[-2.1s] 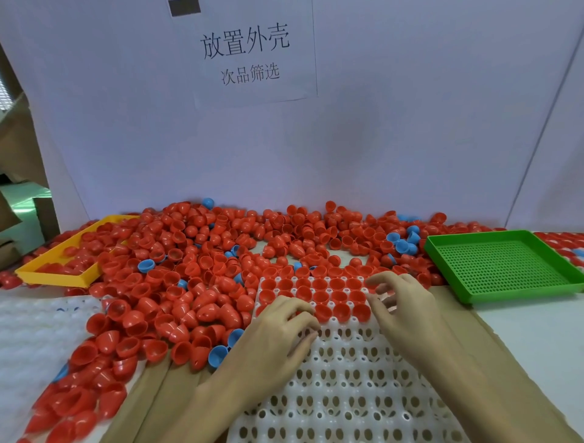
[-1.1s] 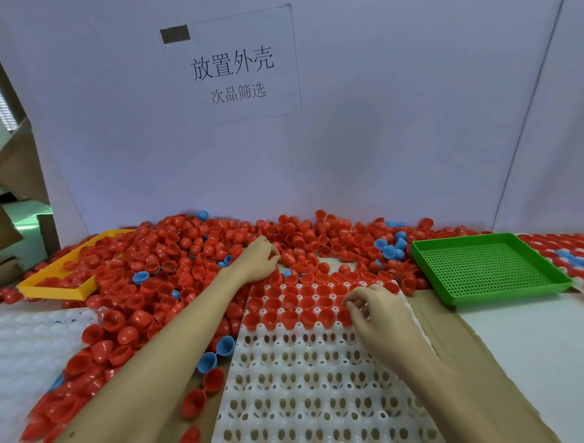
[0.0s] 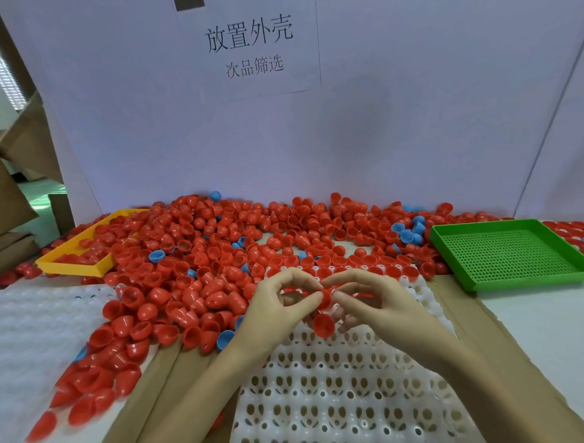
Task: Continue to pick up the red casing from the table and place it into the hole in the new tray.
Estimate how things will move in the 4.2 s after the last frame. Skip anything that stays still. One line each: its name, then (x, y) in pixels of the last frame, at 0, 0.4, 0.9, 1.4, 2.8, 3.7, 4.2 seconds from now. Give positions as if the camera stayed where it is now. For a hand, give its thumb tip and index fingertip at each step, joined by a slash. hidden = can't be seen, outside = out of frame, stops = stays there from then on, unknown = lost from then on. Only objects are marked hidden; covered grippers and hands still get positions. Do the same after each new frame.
red plastic casing: (323, 313) (330, 299) (328, 302) (389, 285) (383, 292) stops
red plastic casing: hidden hidden hidden hidden hidden (335, 275) (349, 271)
left hand: (322, 294)/(320, 289) (319, 280)/(329, 275) (322, 279)/(331, 268) (314, 279)/(329, 297) (317, 227)/(309, 211) (319, 295)/(322, 280) (315, 287)/(316, 265)
right hand: (332, 297)/(323, 284) (335, 292)/(328, 281) (330, 303)/(327, 292) (393, 279)/(385, 273) (388, 281)/(379, 285) (325, 290)/(323, 283) (336, 284)/(345, 252)

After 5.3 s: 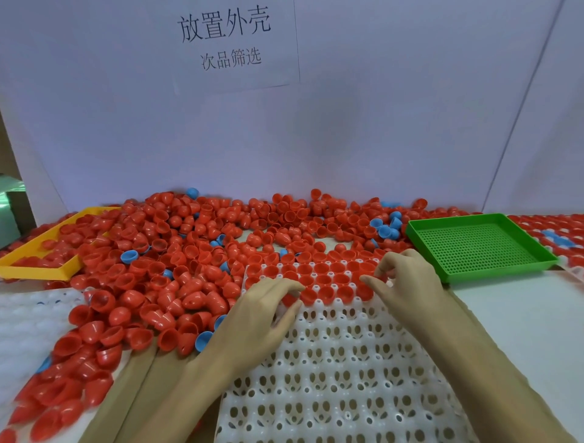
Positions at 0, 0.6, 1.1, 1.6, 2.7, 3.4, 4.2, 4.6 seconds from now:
red plastic casing: hidden hidden hidden (283, 214) (268, 271) (300, 273) (299, 298) (308, 297)
left hand: (298, 303)/(304, 286) (306, 277)/(311, 270) (301, 224)/(301, 222) (282, 217)/(286, 215) (277, 270)/(276, 257) (296, 287)/(286, 253) (305, 306)/(291, 257) (299, 296)/(296, 286)
right hand: (358, 276)/(376, 279) (348, 282)/(355, 251) (341, 286)/(355, 254) (342, 280)/(357, 245) (333, 275)/(347, 229) (314, 281)/(316, 270) (311, 296)/(304, 286) (316, 303)/(313, 280)

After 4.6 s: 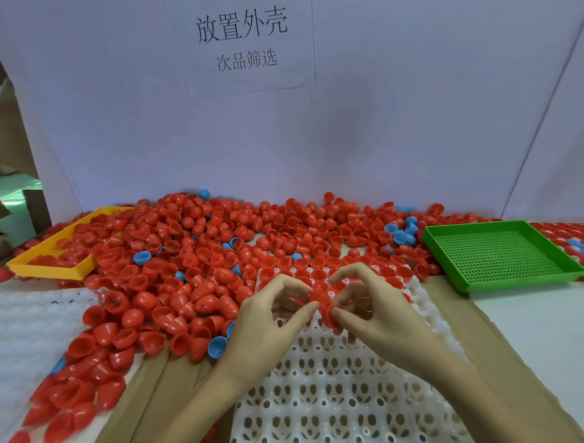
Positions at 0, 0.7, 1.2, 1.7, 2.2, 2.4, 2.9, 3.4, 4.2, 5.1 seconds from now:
red plastic casing: (326, 305) (417, 291) (419, 291) hidden hidden hidden (416, 292) stops
red plastic casing: hidden hidden hidden hidden (320, 243) (333, 270) (328, 291) (322, 289) (322, 295) (285, 316)
left hand: (316, 304)/(313, 293) (315, 316)/(316, 316) (321, 315)/(320, 320) (321, 245)/(319, 243) (327, 247)/(332, 229) (334, 280)/(330, 252) (323, 300)/(322, 262) (309, 293)/(309, 255) (323, 305)/(324, 281) (297, 311)/(295, 308)
right hand: (333, 311)/(330, 287) (414, 283)/(412, 281) (415, 279)/(410, 279) (389, 275)/(383, 268) (383, 270)/(377, 255) (351, 282)/(346, 253) (332, 296)/(332, 277) (341, 279)/(332, 283) (337, 271)/(318, 306) (313, 309)/(306, 277)

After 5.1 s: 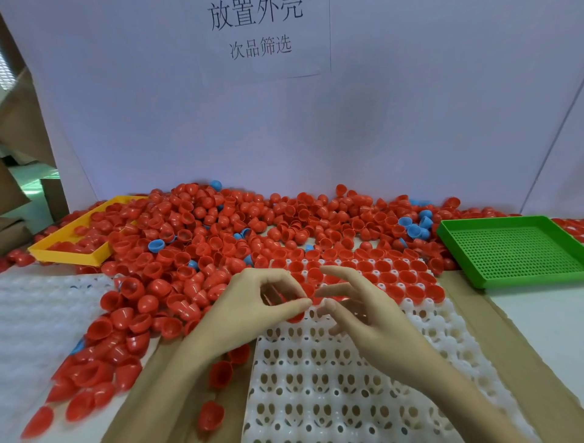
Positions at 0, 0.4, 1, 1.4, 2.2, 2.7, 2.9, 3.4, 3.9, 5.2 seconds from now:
red plastic casing: (299, 306) (290, 317) (291, 319) (293, 327) stops
red plastic casing: hidden hidden hidden hidden (268, 287) (301, 288) (294, 280) (315, 282) (327, 273) (274, 310)
blue plastic casing: hidden hidden hidden hidden (259, 300) (304, 305) (315, 289) (320, 290) (325, 291) (325, 291)
left hand: (310, 301)/(308, 298) (309, 313)/(306, 309) (311, 306)/(302, 310) (266, 282)/(259, 291) (265, 274)/(269, 275) (290, 276)/(295, 280) (281, 270)/(284, 271) (310, 277)/(309, 265) (315, 280)/(317, 265) (271, 307)/(279, 306)
right hand: (326, 300)/(319, 268) (338, 294)/(330, 275) (343, 292)/(331, 280) (342, 294)/(331, 283) (339, 295)/(324, 293) (310, 311)/(311, 292) (327, 302)/(326, 292) (330, 282)/(325, 267) (336, 279)/(336, 259) (347, 286)/(331, 288)

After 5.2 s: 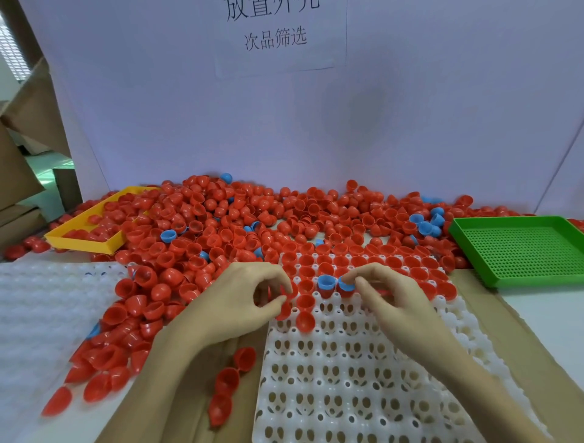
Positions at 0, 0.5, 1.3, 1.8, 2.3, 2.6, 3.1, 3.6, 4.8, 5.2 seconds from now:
red plastic casing: (286, 301) (283, 313) hidden hidden hidden hidden hidden hidden (290, 316) (290, 316)
blue plastic casing: (336, 285) (336, 284) (328, 267) (332, 271) (341, 267) (356, 291) (339, 282) (327, 309) (328, 314) (328, 314)
left hand: (283, 299)/(291, 297) (300, 289)/(295, 300) (328, 286)/(319, 246) (328, 279)/(322, 261) (332, 275)/(332, 268) (325, 267)/(332, 273) (331, 286)/(337, 275) (346, 316)/(339, 313) (373, 227)/(365, 230) (368, 207)/(364, 222)
right hand: (359, 281)/(343, 281) (357, 292)/(341, 286) (357, 286)/(338, 282) (341, 291)/(335, 260) (358, 271)/(346, 244) (363, 279)/(348, 275) (351, 284)/(342, 266) (344, 300)/(332, 280) (356, 290)/(339, 290) (362, 288)/(345, 283)

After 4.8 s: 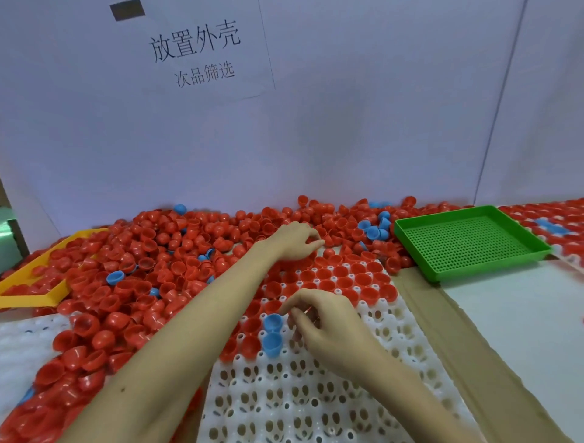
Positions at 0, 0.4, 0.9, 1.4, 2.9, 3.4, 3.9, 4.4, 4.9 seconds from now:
red plastic casing: hidden (312, 229) (297, 298) (286, 300) (278, 300) (292, 332) stops
left hand: (321, 240)/(317, 243) (311, 221)/(310, 236) (287, 307)/(284, 310) (275, 310)/(276, 301) (270, 307)/(272, 296) (287, 321)/(290, 307) (281, 293)/(288, 295) (273, 233)/(279, 218) (260, 252)/(262, 245)
right hand: (297, 306)/(280, 309) (302, 304)/(286, 301) (303, 284)/(297, 285) (297, 288)/(281, 287) (277, 330)/(281, 303) (333, 282)/(315, 287) (326, 287)/(308, 294) (323, 289)/(306, 297) (320, 292)/(303, 299)

